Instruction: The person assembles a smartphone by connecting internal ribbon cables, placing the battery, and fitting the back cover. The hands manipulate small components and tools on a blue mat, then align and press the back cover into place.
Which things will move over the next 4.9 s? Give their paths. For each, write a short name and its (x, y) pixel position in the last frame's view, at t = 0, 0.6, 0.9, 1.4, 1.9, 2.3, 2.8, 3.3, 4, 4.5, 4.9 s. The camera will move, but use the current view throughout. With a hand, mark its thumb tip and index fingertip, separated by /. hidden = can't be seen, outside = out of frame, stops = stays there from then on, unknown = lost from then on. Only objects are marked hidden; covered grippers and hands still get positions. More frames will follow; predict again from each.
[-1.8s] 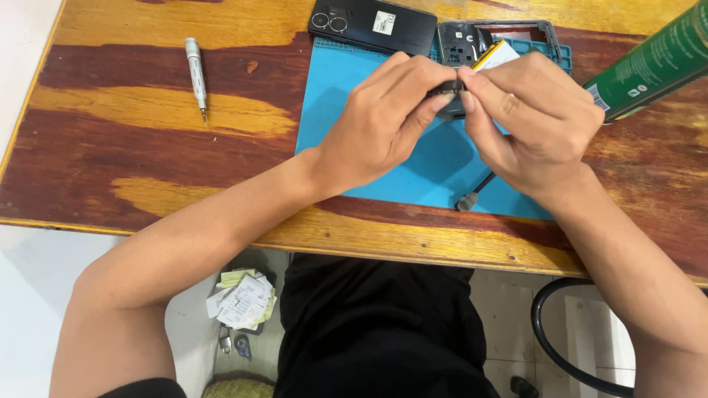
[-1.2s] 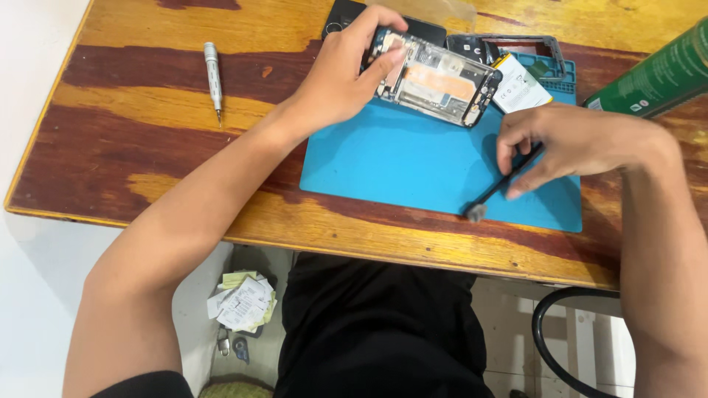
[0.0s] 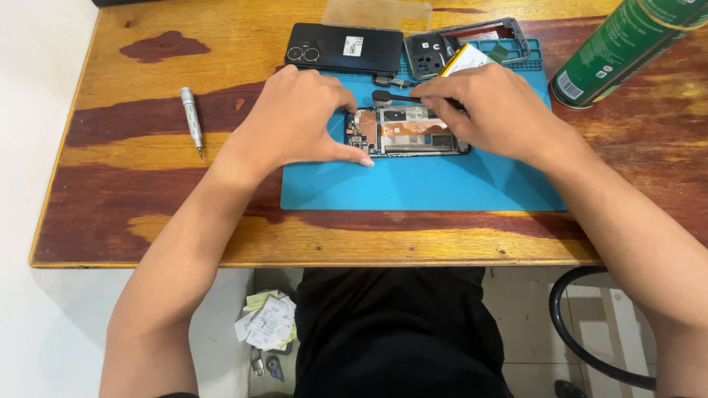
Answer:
small black cleaning brush: (416, 99) (412, 101) (412, 100) (412, 101) (412, 101) (411, 96) (413, 105) (418, 132) (410, 108) (399, 143) (418, 145)
left hand: (367, 170)/(345, 111) (372, 173)/(335, 115) (371, 171)/(340, 113) (372, 169)/(340, 118) (373, 168)/(341, 118) (369, 173)/(348, 102) (364, 177)/(345, 112) (364, 178)/(345, 115) (361, 179)/(350, 111) (350, 178)/(349, 111) (348, 176)/(352, 118)
right hand: (433, 103)/(417, 92) (433, 107)/(417, 92) (431, 104)/(416, 92) (430, 104)/(415, 94) (430, 104)/(414, 95) (428, 102)/(412, 90) (435, 112)/(412, 99) (441, 137)/(418, 129) (433, 120)/(407, 106) (423, 148)/(397, 137) (441, 151)/(417, 141)

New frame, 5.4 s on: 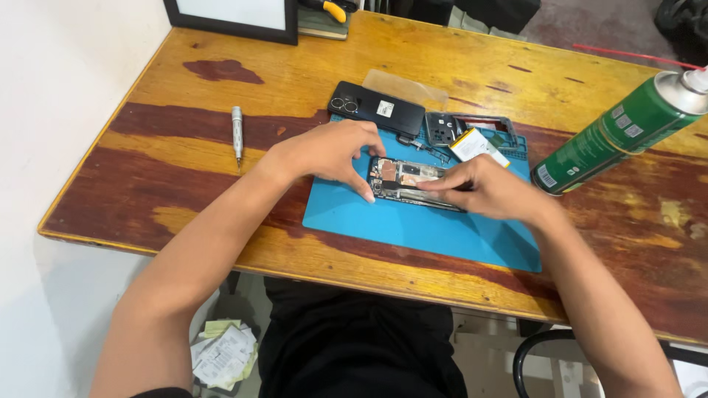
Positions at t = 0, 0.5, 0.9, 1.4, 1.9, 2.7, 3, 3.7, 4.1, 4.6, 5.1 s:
open phone chassis: (416, 184) (416, 184) (416, 185) (418, 184) (405, 189) (405, 189) (405, 189) (405, 189) (405, 189) (392, 195) (392, 195)
small black cleaning brush: (418, 188) (429, 170) (421, 172) (446, 151) (453, 171) (451, 173) (450, 171) (432, 163) stops
small charging-port and speaker board: (410, 142) (410, 142) (410, 142) (410, 142) (410, 142) (397, 153) (402, 153) (428, 162) (437, 160) (433, 167) (433, 195)
left hand: (367, 203)/(378, 157) (366, 203)/(379, 157) (367, 205)/(378, 157) (367, 204)/(376, 157) (381, 190)/(384, 141) (393, 158)/(390, 149) (400, 163)/(385, 153) (420, 162)/(422, 154) (404, 224)/(415, 168) (386, 223)/(407, 170) (396, 226)/(411, 178)
right hand: (435, 200)/(416, 185) (449, 182)/(432, 168) (438, 187)/(419, 172) (457, 161)/(456, 151) (464, 169)/(463, 160) (455, 168)/(455, 160) (451, 171)/(454, 164) (430, 174)/(426, 145) (443, 161)/(449, 155) (441, 170)/(450, 157) (438, 178)/(427, 178)

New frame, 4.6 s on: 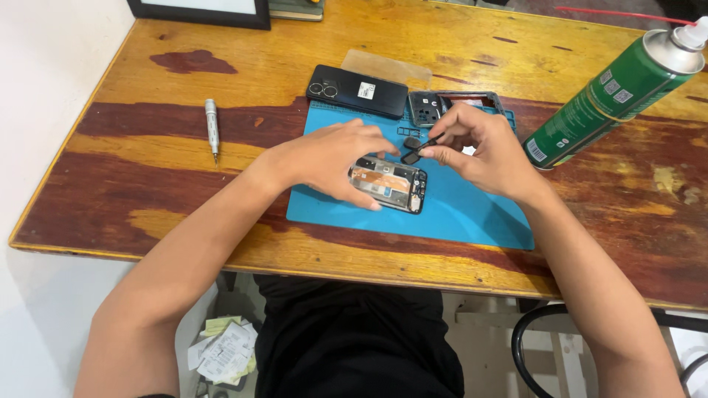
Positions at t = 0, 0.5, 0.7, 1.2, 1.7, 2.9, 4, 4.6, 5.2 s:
small black cleaning brush: (420, 147) (420, 147) (420, 147) (420, 147) (420, 147) (420, 147) (420, 147) (420, 147) (443, 147)
small charging-port and speaker board: (420, 149) (422, 178) (420, 184) (416, 189) (418, 186) (418, 185) (422, 188) (417, 191) (418, 193)
left hand: (373, 210)/(392, 155) (383, 213)/(397, 163) (386, 213)/(398, 164) (387, 211)/(401, 167) (387, 211)/(398, 173) (385, 212)/(398, 169) (385, 212)/(398, 182) (386, 212)/(397, 182) (391, 213)/(414, 195)
right hand: (427, 153)/(435, 138) (425, 161)/(413, 161) (423, 165)/(411, 166) (417, 188)/(412, 171) (418, 200)/(414, 172) (427, 165)/(411, 165) (431, 171)/(417, 170) (424, 177)/(413, 170) (437, 152)/(431, 143)

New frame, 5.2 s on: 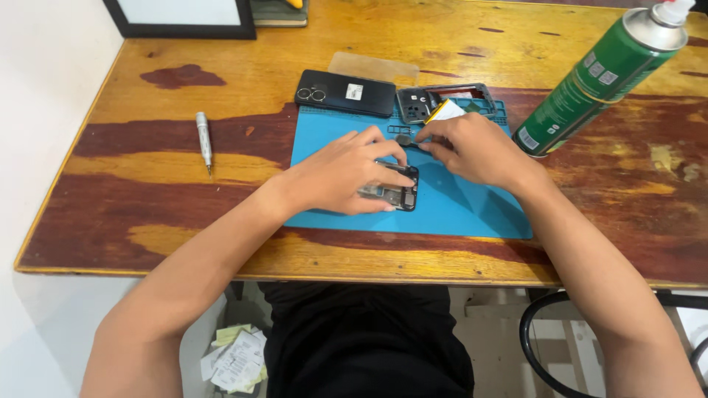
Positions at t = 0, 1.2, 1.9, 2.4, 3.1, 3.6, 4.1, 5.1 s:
right hand: (428, 148)/(421, 139) (431, 153)/(420, 143) (433, 194)/(420, 193) (433, 201)/(415, 198) (434, 201)/(421, 198) (434, 188)/(421, 178) (433, 188)/(415, 175) (430, 199)/(414, 192)

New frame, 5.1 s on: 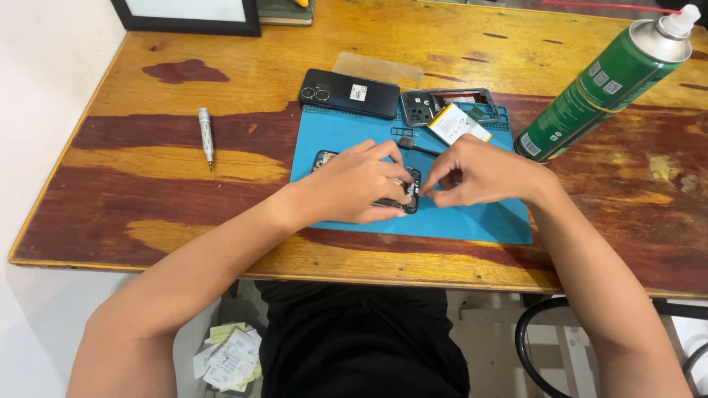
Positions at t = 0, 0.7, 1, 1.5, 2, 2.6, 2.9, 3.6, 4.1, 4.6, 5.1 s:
open phone chassis: (379, 192) (379, 191) (378, 192) (377, 185) (373, 167) (372, 162) (372, 165) (378, 186) (377, 189) stops
small charging-port and speaker board: (412, 193) (412, 192) (411, 192) (408, 188) (410, 167) (408, 169) (409, 173) (411, 190) stops
left hand: (398, 220)/(403, 204) (398, 217)/(400, 203) (398, 220)/(401, 206) (396, 213)/(384, 160) (406, 190)/(383, 142) (406, 175)/(383, 143) (404, 178)/(385, 148) (391, 217)/(406, 154) (394, 214)/(408, 176) (400, 221)/(404, 183) (400, 226)/(401, 188)
right hand: (435, 201)/(418, 194) (429, 220)/(446, 214) (428, 209)/(437, 203) (413, 216)/(411, 162) (407, 164)/(406, 159) (408, 160)/(406, 159) (406, 164)/(410, 164) (405, 184)/(412, 177) (407, 188)/(423, 162) (440, 139)/(457, 136) (440, 138)/(457, 136)

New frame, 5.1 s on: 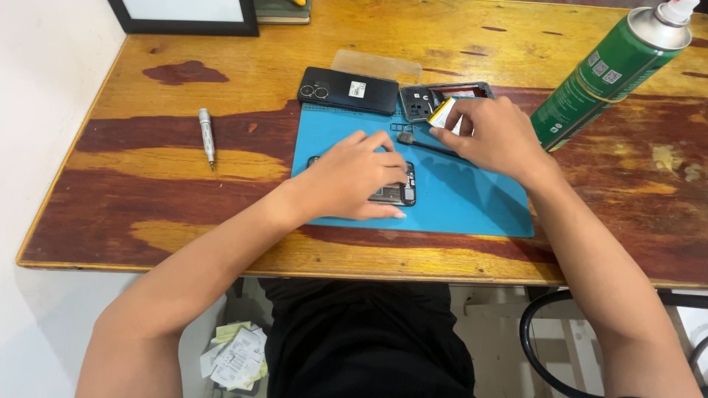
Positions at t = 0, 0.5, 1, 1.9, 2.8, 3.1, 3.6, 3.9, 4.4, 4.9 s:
left hand: (399, 221)/(399, 184) (401, 222)/(403, 197) (396, 225)/(406, 200) (393, 225)/(405, 197) (392, 219)/(396, 173) (393, 222)/(396, 178) (400, 218)/(398, 184) (399, 228)/(399, 191) (398, 233)/(402, 194) (397, 235)/(401, 197)
right hand: (438, 134)/(455, 132) (434, 140)/(451, 136) (431, 142)/(450, 138) (417, 205)/(420, 164) stops

